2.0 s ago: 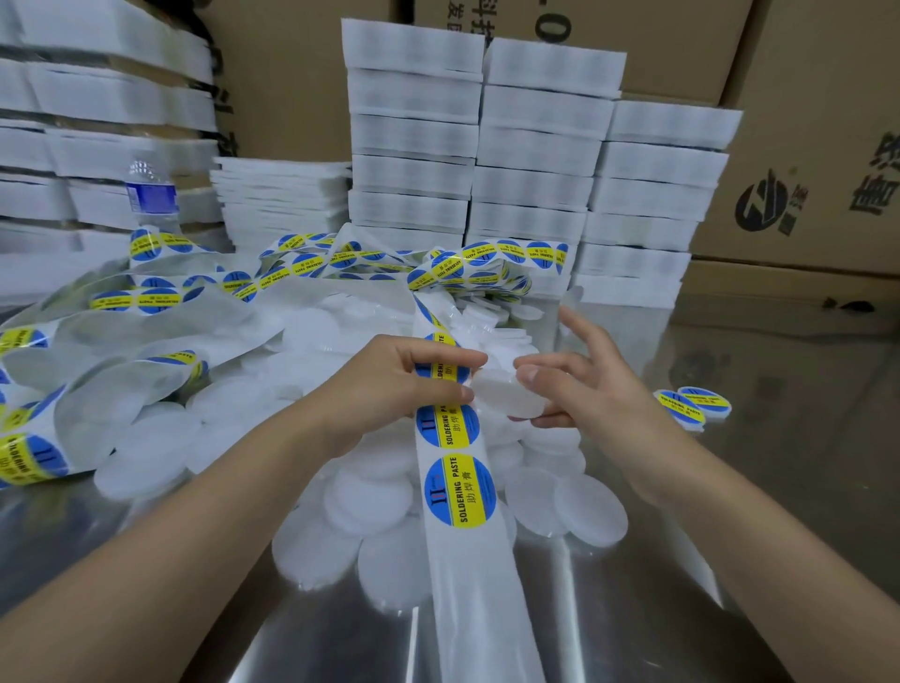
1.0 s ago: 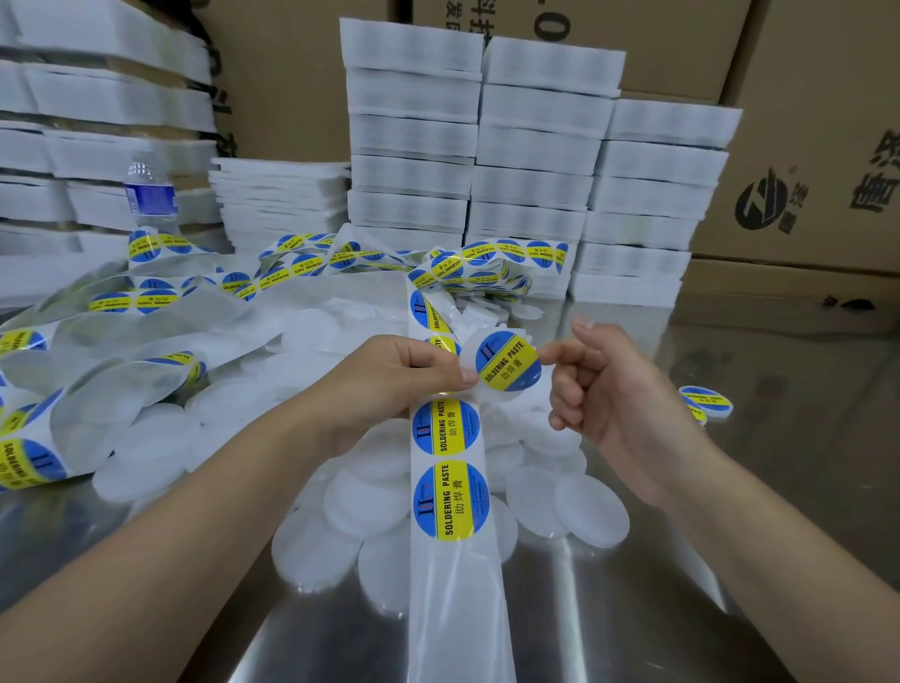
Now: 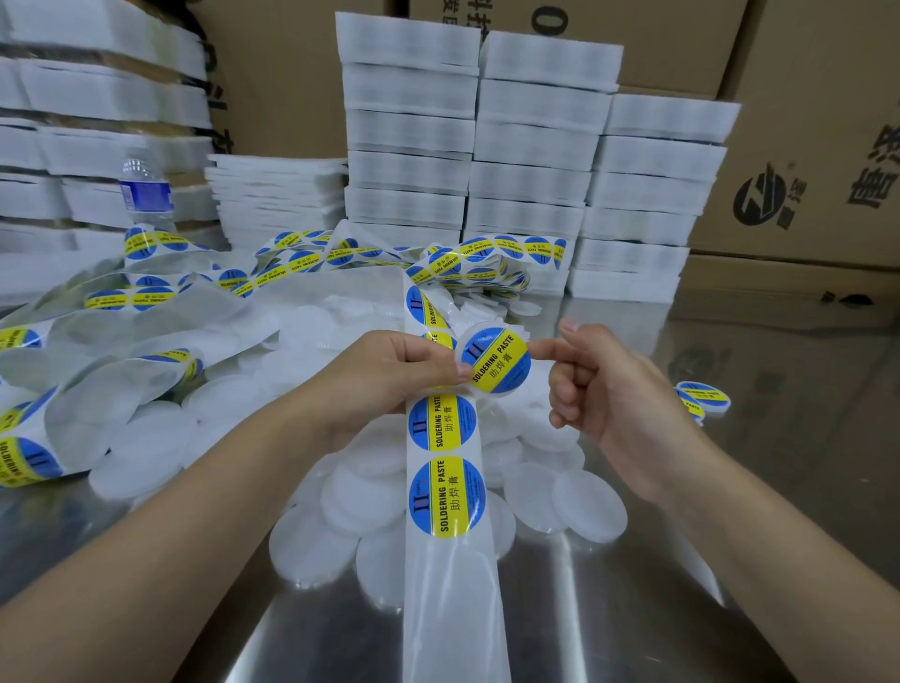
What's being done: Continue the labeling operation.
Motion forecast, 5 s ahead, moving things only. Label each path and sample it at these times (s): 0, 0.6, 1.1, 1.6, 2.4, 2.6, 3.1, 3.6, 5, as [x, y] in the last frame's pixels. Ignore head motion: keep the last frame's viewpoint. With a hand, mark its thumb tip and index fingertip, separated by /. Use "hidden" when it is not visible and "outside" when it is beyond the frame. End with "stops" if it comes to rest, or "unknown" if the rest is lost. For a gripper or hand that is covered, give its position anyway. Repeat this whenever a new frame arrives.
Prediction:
long backing strip of blue and yellow labels: [446, 469] [445, 473] [453, 481] [449, 518] [455, 508] [453, 497] [475, 466] [484, 450] [465, 411]
round white plastic lid: [494, 360] [495, 369] [506, 364] [528, 395] [532, 399] [527, 393] [549, 350] [629, 408] [648, 400]
round blue and yellow label: [495, 360] [495, 369] [506, 364] [528, 393] [532, 399] [527, 393] [551, 350] [630, 405] [648, 399]
round blue and yellow label: [447, 497] [447, 505] [453, 513] [439, 570] [449, 558] [448, 545] [482, 512] [497, 491] [478, 441]
round blue and yellow label: [443, 421] [444, 427] [453, 430] [459, 477] [461, 468] [458, 456] [470, 432] [473, 417] [451, 378]
round blue and yellow label: hidden hidden hidden [473, 380] [475, 376] [468, 367] [459, 352] [451, 351] [423, 313]
left hand: [471, 372]/[482, 381] [470, 375]/[481, 388] [491, 381]/[498, 387] [515, 438]/[506, 439] [517, 402]/[523, 417] [499, 393]/[510, 408] [498, 345]/[517, 376] [489, 393]/[502, 364] [444, 339]/[465, 315]
right hand: [551, 321]/[520, 359] [562, 325]/[529, 359] [551, 321]/[529, 323] [492, 392]/[502, 387] [534, 347]/[535, 387] [539, 328]/[534, 385] [518, 379]/[537, 317] [621, 407]/[640, 399] [490, 413]/[490, 420]

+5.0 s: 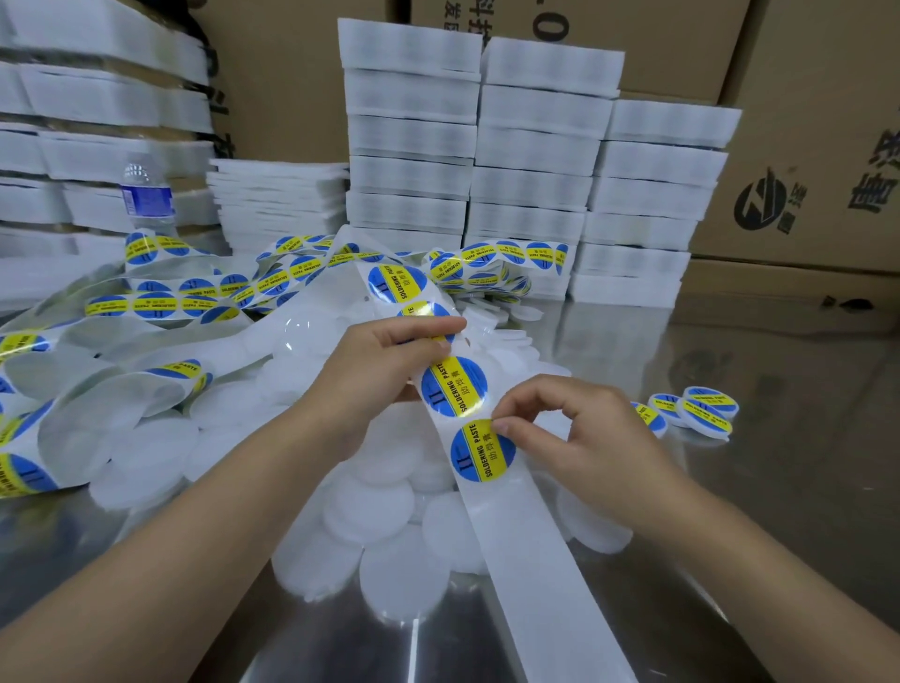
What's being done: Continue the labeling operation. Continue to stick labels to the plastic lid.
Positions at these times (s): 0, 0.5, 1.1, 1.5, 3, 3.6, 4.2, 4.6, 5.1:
long backing strip of blue and yellow labels: [468, 420] [416, 380] [411, 424] [450, 447] [470, 475] [470, 479] [461, 479] [475, 497] [474, 523]
round white plastic lid: [593, 521] [593, 521] [593, 521] [580, 487] [502, 371] [508, 372] [504, 371] [527, 385] [550, 396]
round blue and yellow label: [482, 451] [492, 409] [572, 337] [577, 327] [526, 365] [510, 373] [502, 369] [526, 384] [549, 394]
round blue and yellow label: [454, 386] [407, 357] [404, 391] [440, 417] [467, 447] [466, 449] [458, 448] [474, 467] [476, 492]
round blue and yellow label: [426, 321] [379, 317] [394, 342] [426, 373] [456, 400] [458, 403] [452, 400] [470, 413] [481, 431]
left hand: [447, 347]/[469, 323] [380, 319]/[396, 271] [390, 339]/[416, 296] [426, 367]/[465, 359] [483, 378]/[494, 392] [485, 381]/[495, 394] [476, 371]/[491, 386] [497, 389]/[515, 403] [521, 416]/[535, 423]
right hand: [494, 421]/[495, 429] [524, 411]/[503, 413] [541, 497]/[538, 358] [536, 488]/[545, 332] [584, 331]/[558, 373] [571, 338]/[535, 373] [591, 326]/[551, 346] [540, 337]/[525, 374] [512, 378]/[530, 395]

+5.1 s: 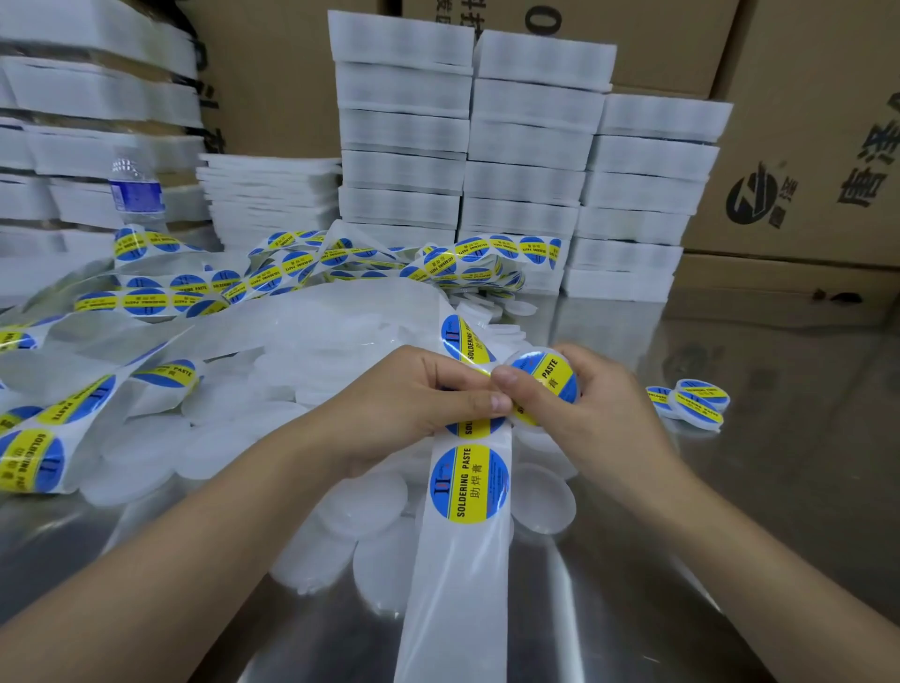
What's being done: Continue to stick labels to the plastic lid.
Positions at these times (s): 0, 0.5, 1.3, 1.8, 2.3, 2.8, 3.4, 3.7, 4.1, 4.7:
long backing strip of blue and yellow labels: [467, 514] [461, 510] [462, 505] [449, 496] [499, 430] [494, 418] [482, 446] [482, 448] [481, 452] [409, 414]
round white plastic lid: [541, 387] [531, 389] [521, 397] [516, 377] [619, 403] [629, 401] [651, 397] stops
round blue and yellow label: [541, 386] [531, 389] [521, 397] [516, 377] [619, 398] [629, 397] [651, 393] stops
round blue and yellow label: [468, 483] [462, 476] [462, 471] [450, 463] [487, 406] [483, 390] [479, 425] [479, 429] [481, 442] [487, 426]
round blue and yellow label: [474, 423] [469, 417] [465, 416] [455, 405] [449, 364] [447, 341] [460, 381] [463, 385] [468, 381] [390, 386]
left hand: [513, 407]/[528, 414] [513, 392]/[521, 406] [516, 388]/[518, 408] [497, 345]/[509, 385] [486, 402]/[483, 360] [480, 383]/[495, 327] [479, 414]/[501, 368] [485, 422]/[504, 374] [484, 336]/[469, 253] [330, 334]/[324, 261]
right hand: [504, 369]/[523, 387] [533, 347]/[527, 398] [546, 339]/[556, 411] [488, 408]/[501, 327] [601, 404]/[638, 381] [605, 372]/[603, 344] [503, 406]/[484, 384] [498, 410]/[489, 398] [499, 417]/[498, 419] [531, 428]/[524, 430]

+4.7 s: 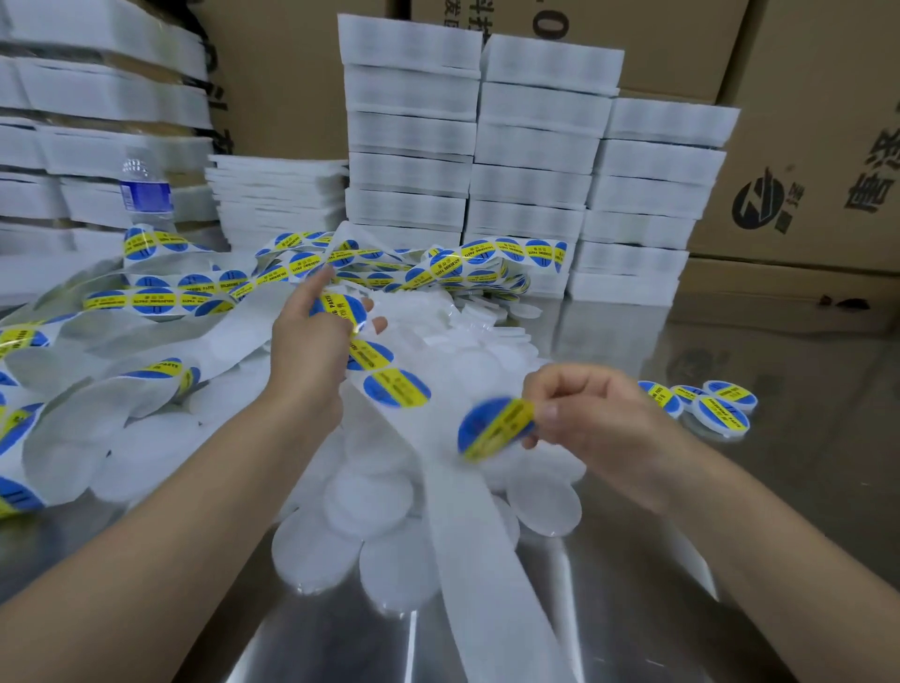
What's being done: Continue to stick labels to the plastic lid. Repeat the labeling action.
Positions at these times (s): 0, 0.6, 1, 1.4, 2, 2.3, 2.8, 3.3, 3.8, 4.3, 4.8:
long backing strip of blue and yellow labels: [415, 415] [390, 457] [391, 457] [390, 456] [410, 480] [415, 491] [419, 485] stops
round white plastic lid: hidden hidden [532, 430] [526, 427] [503, 372] [492, 376] [494, 371] [498, 367] [498, 366] [495, 370] [494, 362]
round blue and yellow label: [495, 428] [519, 319] [500, 330] [492, 333] [550, 280] [495, 301] [526, 339] [502, 363] [499, 365] [495, 368] [494, 361]
round blue and yellow label: [397, 387] [389, 467] [390, 468] [389, 468] [406, 497] [411, 512] [418, 501] stops
left hand: [337, 335]/[333, 262] [403, 362]/[443, 337] [401, 363]/[444, 337] [400, 363]/[443, 335] [464, 360]/[475, 381] [483, 367]/[479, 396] [471, 379]/[477, 387] [474, 376]/[483, 382] [474, 372]/[486, 382] stops
right hand: [539, 430]/[531, 433] [494, 438]/[500, 338] [503, 432]/[487, 349] [498, 435]/[482, 359] [521, 384]/[538, 310] [496, 406]/[492, 325] [601, 309]/[561, 352] [576, 326]/[530, 368] [570, 332]/[524, 372] [568, 335]/[519, 371] [595, 326]/[546, 352]

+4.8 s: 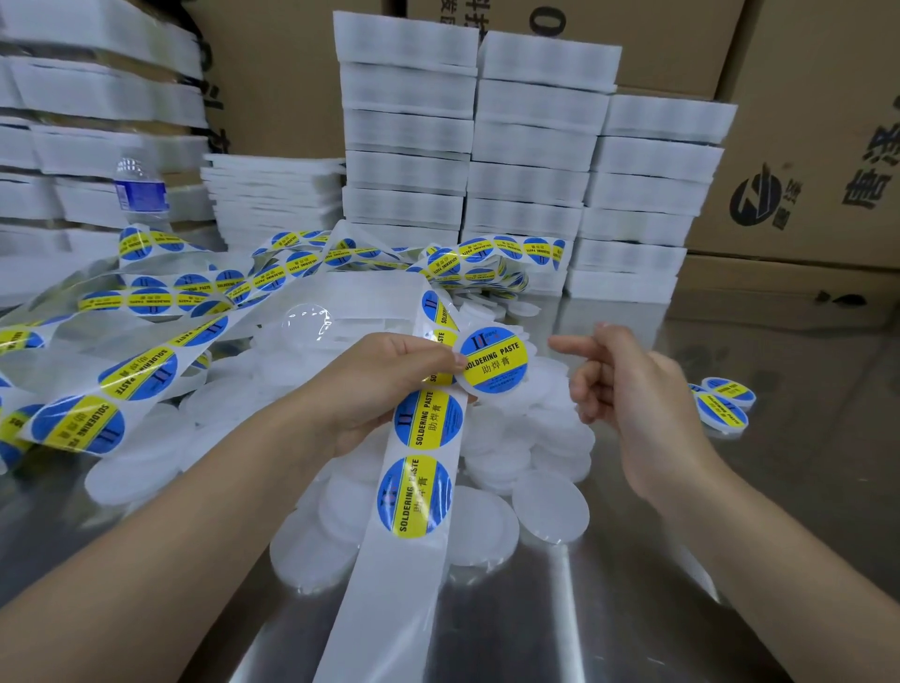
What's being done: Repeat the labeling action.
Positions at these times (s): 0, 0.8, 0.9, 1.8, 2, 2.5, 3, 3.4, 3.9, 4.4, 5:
long backing strip of blue and yellow labels: [418, 479] [431, 515] [434, 517] [432, 525] [430, 524] [425, 514] [422, 508] [422, 494] [454, 478] [450, 466] [461, 449]
round white plastic lid: [492, 360] [529, 381] [531, 382] [536, 391] [535, 389] [537, 387] [534, 396] [524, 381] [629, 370] [641, 386] [669, 422]
round blue and yellow label: [492, 359] [529, 381] [531, 382] [536, 391] [535, 389] [537, 387] [534, 395] [526, 379] [629, 369] [641, 384] [669, 419]
round blue and yellow label: [413, 496] [426, 536] [428, 539] [425, 548] [423, 545] [418, 535] [413, 531] [415, 514] [454, 498] [450, 483] [463, 456]
left hand: [469, 365]/[487, 378] [508, 400]/[515, 419] [508, 400]/[515, 420] [516, 411]/[520, 424] [514, 406]/[522, 422] [508, 382]/[525, 401] [508, 377]/[519, 408] [497, 358]/[510, 396] [486, 367]/[503, 365] [473, 370]/[491, 344] [473, 376]/[479, 327]
right hand: [594, 324]/[544, 349] [551, 336]/[540, 399] [552, 337]/[542, 400] [521, 353]/[563, 404] [513, 362]/[552, 406] [513, 374]/[543, 403] [508, 420]/[530, 398] [481, 456]/[513, 356] [605, 380]/[644, 363] [551, 363]/[545, 339] [477, 435]/[466, 411]

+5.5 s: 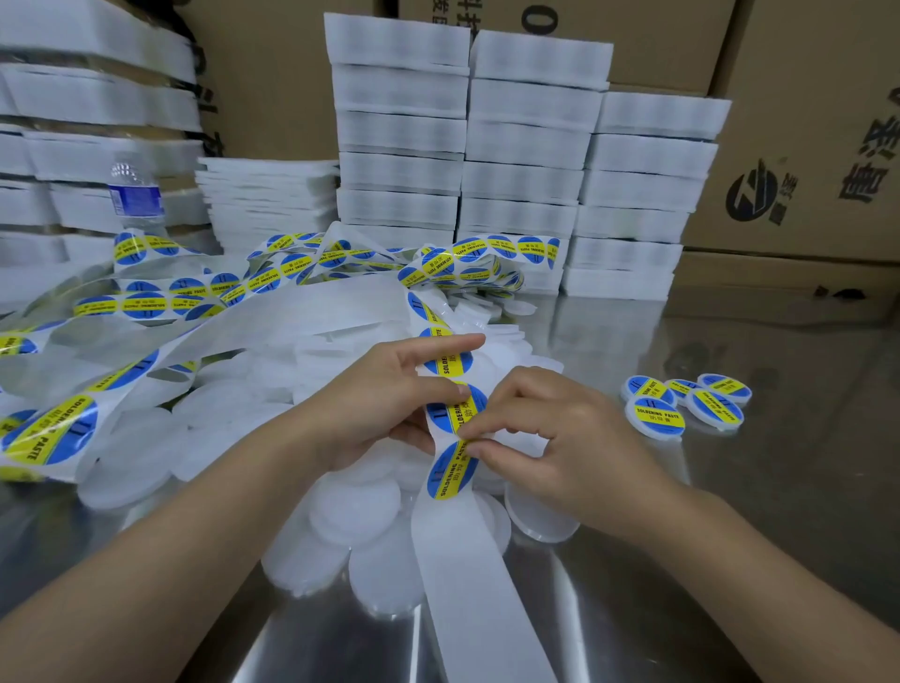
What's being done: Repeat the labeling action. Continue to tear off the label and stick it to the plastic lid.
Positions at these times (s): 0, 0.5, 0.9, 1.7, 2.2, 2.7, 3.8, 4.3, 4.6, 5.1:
long backing strip of blue and yellow labels: [451, 458] [450, 445] [433, 424] [407, 441] [406, 445] [416, 455] [448, 483] [443, 490] [443, 487] [447, 481]
round white plastic lid: hidden hidden hidden hidden [509, 426] [512, 376] [505, 368] [500, 362] [492, 362] [488, 351]
round blue and yellow label: [453, 469] [453, 455] [452, 445] [492, 334] [498, 338] [581, 287] [567, 271] [548, 268] [516, 293] [499, 348]
left hand: [468, 390]/[494, 339] [457, 377]/[484, 336] [383, 365]/[425, 311] [395, 367]/[431, 321] [401, 371]/[441, 327] [448, 361]/[465, 348] [477, 331]/[480, 380] [479, 359]/[496, 379] [474, 377]/[479, 386] [474, 363]/[480, 377]
right hand: [471, 440]/[462, 432] [481, 424]/[474, 428] [494, 446]/[489, 445] [482, 447]/[478, 355] [467, 430]/[483, 350] [507, 361]/[564, 296] [527, 361]/[557, 298] [524, 382]/[539, 303] [534, 370]/[525, 326] [547, 333]/[527, 363]

